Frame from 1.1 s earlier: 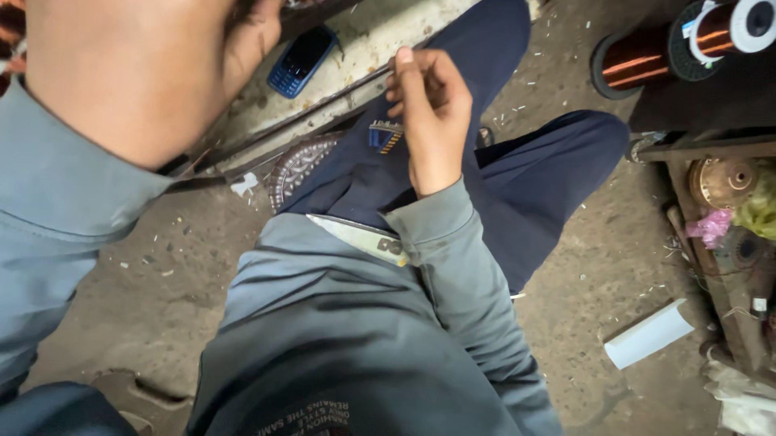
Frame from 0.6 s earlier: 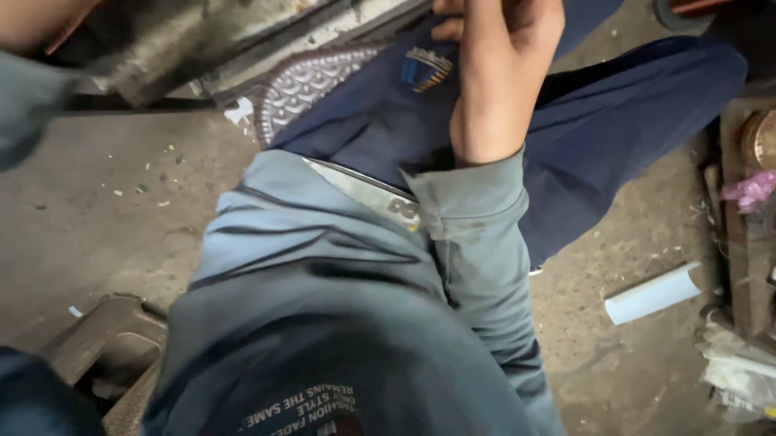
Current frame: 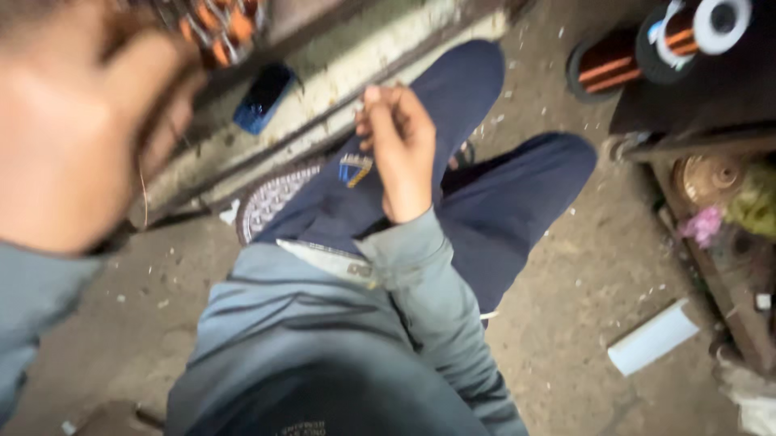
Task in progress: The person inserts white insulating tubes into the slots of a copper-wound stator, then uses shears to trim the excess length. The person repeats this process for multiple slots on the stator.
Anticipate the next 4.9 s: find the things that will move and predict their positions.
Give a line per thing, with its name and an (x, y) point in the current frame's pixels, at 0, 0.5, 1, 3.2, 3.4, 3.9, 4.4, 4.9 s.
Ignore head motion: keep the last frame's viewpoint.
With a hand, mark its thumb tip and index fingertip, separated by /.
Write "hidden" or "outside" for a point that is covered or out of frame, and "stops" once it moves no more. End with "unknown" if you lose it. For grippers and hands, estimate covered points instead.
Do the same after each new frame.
left hand: (186, 90)/(184, 57) (231, 93)/(226, 67) (219, 108)/(215, 85) (209, 162)/(185, 121) (309, 164)/(310, 112) (455, 211)/(455, 156) (458, 245)/(463, 165) (466, 255)/(486, 177)
right hand: (373, 94)/(366, 104) (366, 94)/(362, 101) (430, 109)/(418, 117) (580, 118)/(583, 123) (549, 87)/(533, 93) (510, 104)/(506, 106) (507, 102)/(491, 114) (512, 114)/(493, 127)

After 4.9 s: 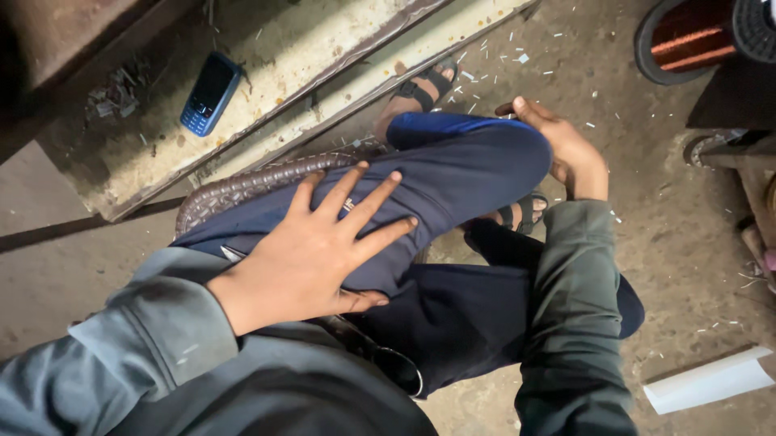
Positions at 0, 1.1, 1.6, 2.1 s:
left hand: (376, 305)/(408, 222) (414, 284)/(442, 227) (418, 279)/(446, 221) (433, 294)/(458, 241)
right hand: (520, 102)/(502, 114) (567, 40)/(558, 46) (565, 49)/(558, 54) (595, 102)/(583, 113)

